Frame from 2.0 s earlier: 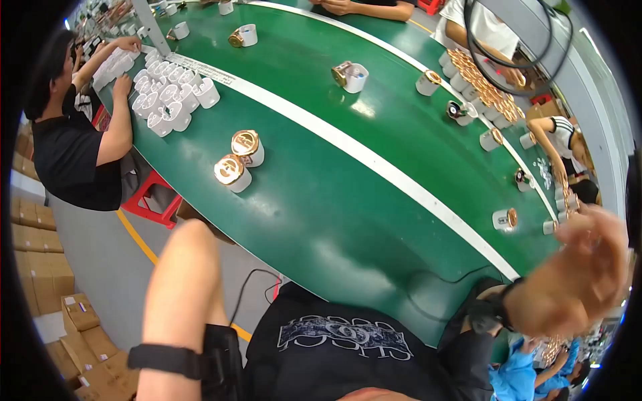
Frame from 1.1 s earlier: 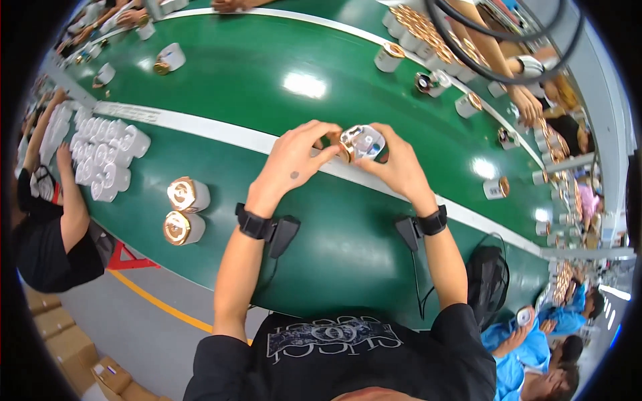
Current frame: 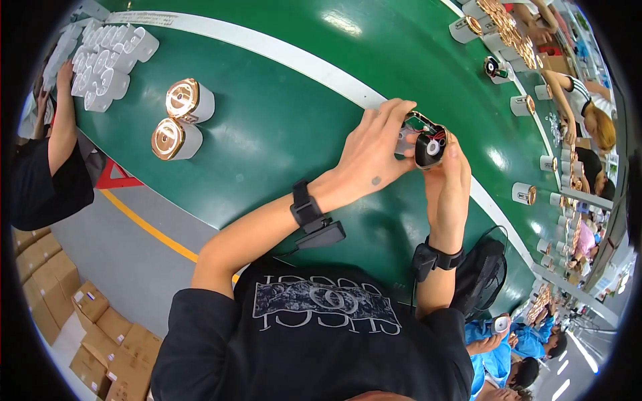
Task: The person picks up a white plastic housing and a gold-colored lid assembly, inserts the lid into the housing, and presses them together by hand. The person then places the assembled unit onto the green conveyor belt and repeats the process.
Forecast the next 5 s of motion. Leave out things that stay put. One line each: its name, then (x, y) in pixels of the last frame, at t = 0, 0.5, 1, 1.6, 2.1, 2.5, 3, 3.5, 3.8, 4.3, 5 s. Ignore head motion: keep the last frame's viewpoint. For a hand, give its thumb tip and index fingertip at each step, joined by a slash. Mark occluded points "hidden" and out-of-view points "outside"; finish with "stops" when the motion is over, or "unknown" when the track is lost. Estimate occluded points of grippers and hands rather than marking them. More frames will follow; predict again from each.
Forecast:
white plastic housing: (406, 138) (399, 142) (405, 149) (392, 171) (399, 181) (392, 185) (398, 179) (396, 181) (396, 182) (396, 183) (393, 173)
gold lid assembly: (429, 143) (440, 165) (429, 170) (412, 180) (420, 182) (418, 190) (421, 191) (419, 191) (418, 192) (416, 191) (438, 128)
left hand: (409, 153)/(410, 101) (383, 154)/(409, 117) (391, 158)/(407, 118) (401, 186)/(412, 164) (401, 188)/(414, 170) (396, 199)/(409, 181) (399, 203)/(411, 171) (398, 204)/(411, 173) (399, 205)/(411, 174) (405, 196)/(412, 172) (404, 192)/(412, 175)
right hand: (452, 139)/(424, 122) (464, 166)/(432, 144) (443, 177)/(420, 149) (423, 190)/(417, 162) (418, 203)/(426, 172) (413, 215)/(422, 176) (416, 215)/(425, 179) (412, 214)/(420, 176) (411, 216)/(420, 177) (402, 211)/(428, 156) (378, 174)/(395, 125)

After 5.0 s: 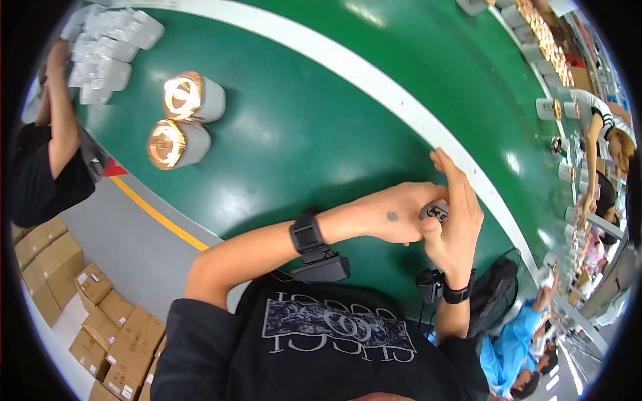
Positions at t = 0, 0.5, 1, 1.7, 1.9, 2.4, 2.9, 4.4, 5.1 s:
white plastic housing: (433, 213) (484, 108) (494, 141) (471, 102) (506, 166) stops
gold lid assembly: (485, 167) (507, 110) (513, 158) (486, 102) (523, 169) stops
white plastic housing: hidden outside outside (453, 49) (448, 45) (455, 167) (424, 192) (420, 191) (417, 195)
gold lid assembly: hidden outside outside (435, 58) (456, 88) (500, 157) (444, 181) (450, 191) (438, 202)
left hand: (438, 229)/(448, 209) (479, 138)/(473, 90) outside (409, 21)/(399, 28) (417, 46)/(411, 56) (423, 147)/(412, 88) (430, 193)/(436, 169) (424, 207)/(429, 171) (416, 210)/(426, 170)
right hand: (420, 218)/(441, 156) (487, 204)/(501, 178) (507, 159)/(527, 152) (492, 129)/(524, 111) (470, 123)/(512, 87) (457, 158)/(476, 107) (445, 193)/(448, 155) (432, 207)/(453, 172) (424, 206)/(444, 172)

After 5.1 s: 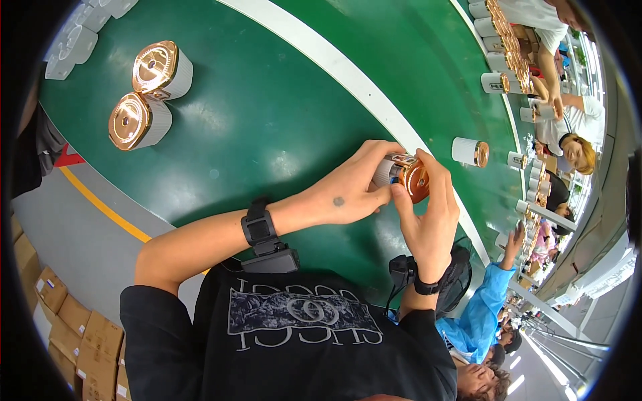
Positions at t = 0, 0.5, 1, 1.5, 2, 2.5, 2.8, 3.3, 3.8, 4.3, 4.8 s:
white plastic housing: (389, 172) (390, 163) (399, 163) (462, 129) (474, 151) (488, 179) stops
gold lid assembly: (413, 179) (406, 166) hidden hidden hidden (503, 182) stops
white plastic housing: hidden hidden hidden hidden outside (497, 86) (472, 95) (403, 175) (388, 205) (385, 213) (375, 222)
gold lid assembly: hidden hidden hidden hidden outside (501, 164) (485, 173) (429, 246) (430, 224) (428, 221) (412, 230)
left hand: (390, 187)/(399, 147) (407, 172)/(408, 148) (425, 179)/(425, 149) unknown
right hand: (400, 183)/(423, 149) (393, 176)/(426, 125) (391, 173)/(405, 118) (463, 107)/(475, 103) (473, 120)/(518, 92) (396, 133)/(428, 79) (379, 160)/(401, 96) (402, 201)/(386, 148) (404, 219)/(405, 169) (399, 221)/(402, 169) (389, 235)/(403, 183)

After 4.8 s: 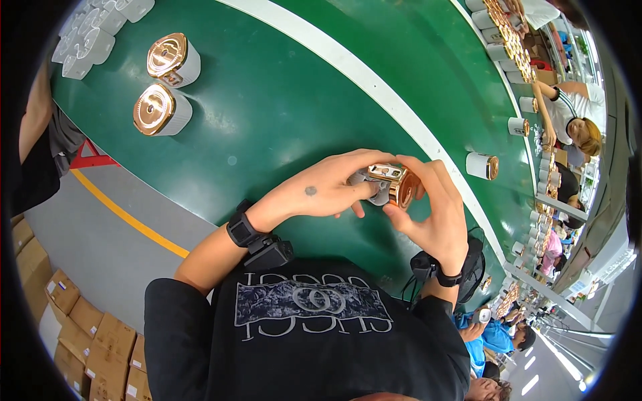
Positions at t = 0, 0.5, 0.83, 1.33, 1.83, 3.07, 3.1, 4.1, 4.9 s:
white plastic housing: (370, 185) (373, 183) (367, 181) (369, 182) (370, 182) (382, 204) (387, 208) (466, 109) (492, 132)
gold lid assembly: (400, 185) (400, 190) (394, 191) (395, 190) (396, 189) (402, 220) (407, 226) (485, 108) (510, 133)
left hand: (375, 189)/(392, 162) (372, 186)/(394, 157) (369, 186)/(389, 157) (372, 186)/(391, 158) (375, 187)/(393, 161) (401, 197)/(402, 183) (408, 209)/(409, 193) (448, 294)/(489, 254) (549, 347)/(559, 332)
right hand: (391, 210)/(400, 159) (392, 211)/(398, 160) (388, 212)/(390, 160) (388, 211)/(392, 161) (387, 211)/(389, 160) (385, 226)/(410, 175) (392, 239)/(417, 188) (491, 110)/(503, 88) (574, 199)/(587, 179)

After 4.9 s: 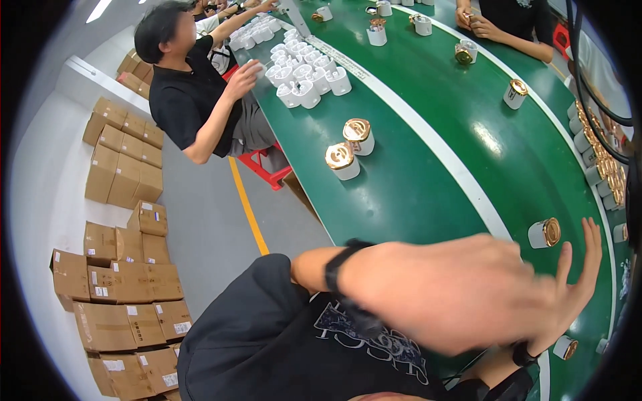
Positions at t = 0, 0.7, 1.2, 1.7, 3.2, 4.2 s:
white plastic housing: (377, 36) (377, 36) (377, 36) (377, 36) (516, 153) (483, 185)
gold lid assembly: (377, 23) (377, 23) (377, 23) (377, 23) (532, 137) (498, 186)
left hand: (504, 331)/(519, 320) (478, 171)/(483, 157) (480, 177)/(486, 165) (477, 160)/(481, 155) (497, 188)/(491, 163) (484, 227)/(495, 196)
right hand: (572, 243)/(585, 220) (455, 192)/(466, 169) (459, 201)/(470, 178) (458, 200)/(464, 180) (517, 192)/(525, 170) (489, 212)/(500, 191)

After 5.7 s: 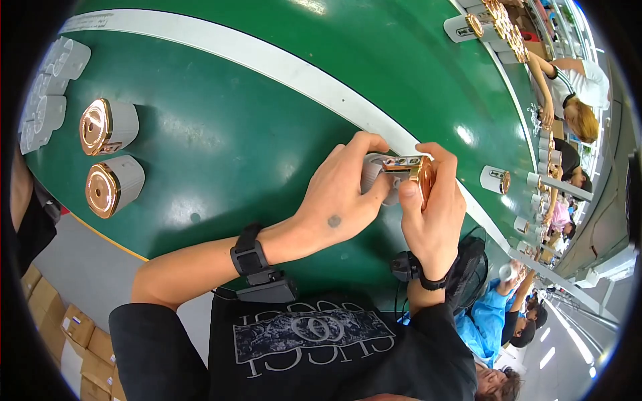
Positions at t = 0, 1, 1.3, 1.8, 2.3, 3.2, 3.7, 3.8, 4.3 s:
white plastic housing: (379, 175) (355, 204) (346, 205) (355, 199) (395, 209) (434, 174) (532, 174) (542, 167) (535, 103)
gold lid assembly: (419, 177) (369, 220) (356, 218) (361, 203) (409, 226) (480, 189) (574, 144) (583, 141) (558, 107)
left hand: (383, 173)/(383, 147) (384, 204)/(399, 169) (378, 207)/(396, 169) (376, 217)/(402, 173) (409, 194)/(413, 168) (426, 160)/(425, 140) (441, 122)/(440, 120) (439, 112)/(439, 110) (417, 103)/(420, 91)
right hand: (404, 174)/(425, 146) (367, 210)/(416, 174) (365, 210)/(413, 172) (375, 195)/(400, 153) (375, 195)/(401, 151) (465, 158)/(446, 116) (432, 157)/(457, 114) (445, 145)/(467, 108) (491, 92)/(521, 84)

